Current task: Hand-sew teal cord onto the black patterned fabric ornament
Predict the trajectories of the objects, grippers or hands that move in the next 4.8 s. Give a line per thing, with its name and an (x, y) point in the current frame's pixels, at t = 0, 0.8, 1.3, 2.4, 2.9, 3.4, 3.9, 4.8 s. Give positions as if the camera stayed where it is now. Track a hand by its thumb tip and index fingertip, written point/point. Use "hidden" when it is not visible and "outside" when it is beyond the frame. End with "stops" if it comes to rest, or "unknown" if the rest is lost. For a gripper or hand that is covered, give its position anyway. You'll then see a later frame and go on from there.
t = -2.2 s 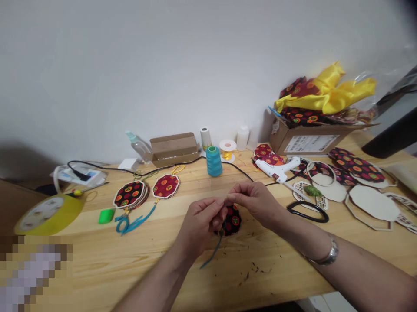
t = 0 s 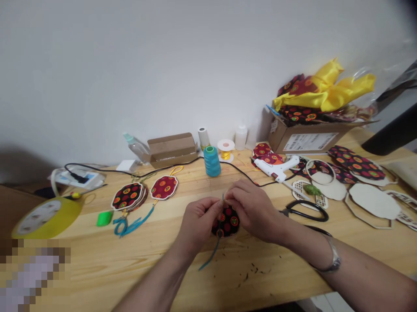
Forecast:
teal cord: (216, 244) (210, 238) (206, 235) (196, 225) (187, 208) (211, 159) (209, 162) (211, 154)
black-handled scissors: (298, 216) (298, 216) (278, 214) (271, 215) stops
left hand: (226, 202)/(229, 210) (211, 191)/(214, 195) (205, 190)/(209, 191) (195, 187)/(200, 195) (185, 162)/(196, 163) (210, 156)/(220, 167) (209, 162)/(214, 178) (216, 156)/(219, 177)
right hand: (231, 200)/(228, 205) (237, 245)/(232, 252) (291, 214)/(282, 216) (210, 183)/(215, 189) (199, 156)/(204, 165) (214, 146)/(216, 155) (212, 144)/(213, 154) (215, 152)/(216, 155)

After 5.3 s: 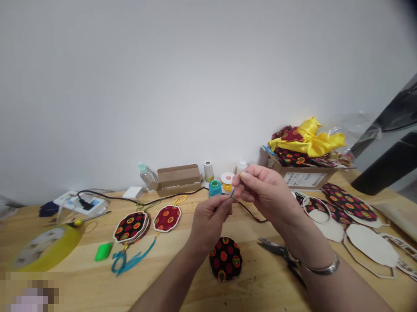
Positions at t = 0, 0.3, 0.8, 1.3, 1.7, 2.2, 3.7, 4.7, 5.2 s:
teal cord: (233, 192) (241, 185) (247, 190) (217, 241) (226, 258) (225, 276) (221, 287) hidden hidden
left hand: (232, 199)/(237, 207) (225, 201)/(230, 204) (203, 200)/(202, 187) (219, 231)/(237, 240) (224, 232)/(227, 235) (222, 231)/(224, 230) (216, 231)/(220, 238) outside outside
right hand: (241, 175)/(240, 182) (262, 166)/(265, 173) (255, 170)/(259, 176) (230, 240)/(228, 251) (239, 298)/outside outside (205, 182)/(202, 180) (234, 184)/(229, 179) (211, 195)/(207, 184)

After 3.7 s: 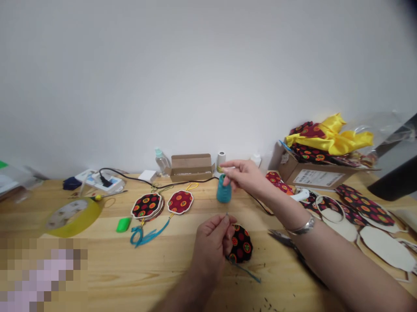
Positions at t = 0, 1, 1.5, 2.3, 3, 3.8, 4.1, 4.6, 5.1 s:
teal cord: (237, 264) hidden hidden (246, 272) (247, 273) (244, 274) (243, 273) (238, 273) (239, 272)
black-handled scissors: (289, 244) (289, 244) (289, 244) (289, 244) (289, 244) (309, 249) (317, 251) (298, 273) (294, 270)
teal thread spool: (224, 189) (224, 189) (225, 183) (236, 178) stops
left hand: (233, 214)/(235, 222) (281, 301)/outside outside (259, 240)/(255, 257) (255, 237)/(263, 249) (251, 229)/(253, 237) (245, 226)/(249, 233) (241, 223)/(244, 229) (244, 225)/(246, 231)
right hand: (222, 169)/(218, 167) (256, 171)/(249, 166) (224, 183)/(221, 173) (255, 245)/(242, 234) (254, 234)/(255, 240) (319, 259)/(302, 241) (320, 265)/(312, 253) (293, 276)/(286, 296) (277, 272)/(289, 293)

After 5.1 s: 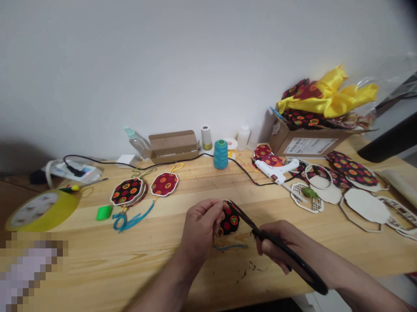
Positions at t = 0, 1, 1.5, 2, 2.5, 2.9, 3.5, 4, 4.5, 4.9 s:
black-handled scissors: (274, 243) (267, 238) (276, 283) (295, 224) (295, 230) stops
left hand: (226, 202)/(229, 208) (231, 206)/(235, 212) (218, 196)/(219, 201) (220, 197)/(224, 203) (231, 204)/(235, 219) (230, 205)/(234, 224) (237, 211)/(242, 213) (228, 204)/(230, 208) (220, 199)/(221, 202) (219, 199)/(221, 202)
right hand: (258, 244)/(269, 259) (248, 241)/(268, 248) (290, 304)/(290, 282) (298, 230)/(306, 231) (232, 211)/(228, 198) (232, 206)/(231, 209) (237, 203)/(240, 212) (253, 189)/(250, 191) (233, 210)/(233, 214) (232, 208)/(231, 213)

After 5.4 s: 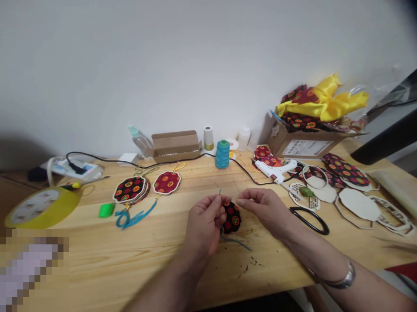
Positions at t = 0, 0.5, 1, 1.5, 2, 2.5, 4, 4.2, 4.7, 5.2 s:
teal cord: (225, 238) (226, 239) (227, 239) (227, 239) (226, 239) (227, 241) (242, 183) (249, 186) (236, 227) (233, 238)
left hand: (225, 196)/(227, 199) (227, 197)/(230, 200) (229, 197)/(234, 200) (230, 197)/(235, 200) (230, 198)/(233, 198) (230, 198)/(232, 201) (230, 198)/(230, 190) (219, 201)/(221, 199) (236, 214)/(241, 221) (232, 210)/(236, 212)
right hand: (236, 199)/(238, 205) (236, 199)/(232, 202) (236, 202)/(229, 205) (236, 202)/(230, 206) (237, 209)/(226, 205) (238, 210)/(227, 207) (251, 153)/(257, 171) (243, 148)/(250, 164) (247, 266)/(248, 280) (247, 300)/(245, 311)

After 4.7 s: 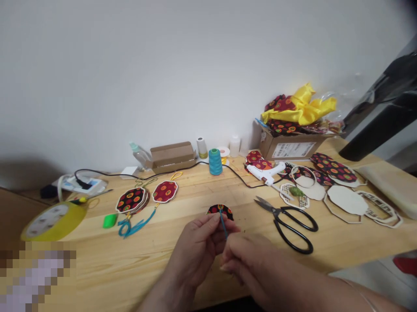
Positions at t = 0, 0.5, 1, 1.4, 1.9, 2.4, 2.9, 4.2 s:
teal cord: (223, 226) (223, 238) (217, 249) (213, 256) (211, 264) (211, 263) (207, 263) (213, 266)
black-handled scissors: (286, 221) (286, 221) (286, 221) (286, 221) (286, 221) (286, 221) (283, 219) (255, 239)
right hand: (233, 261)/(232, 272) (236, 294)/(233, 303) outside (231, 218)/(215, 199) (225, 197)/(223, 200) (224, 194)/(224, 197) (283, 215)/(278, 212) (246, 253)/(260, 248)

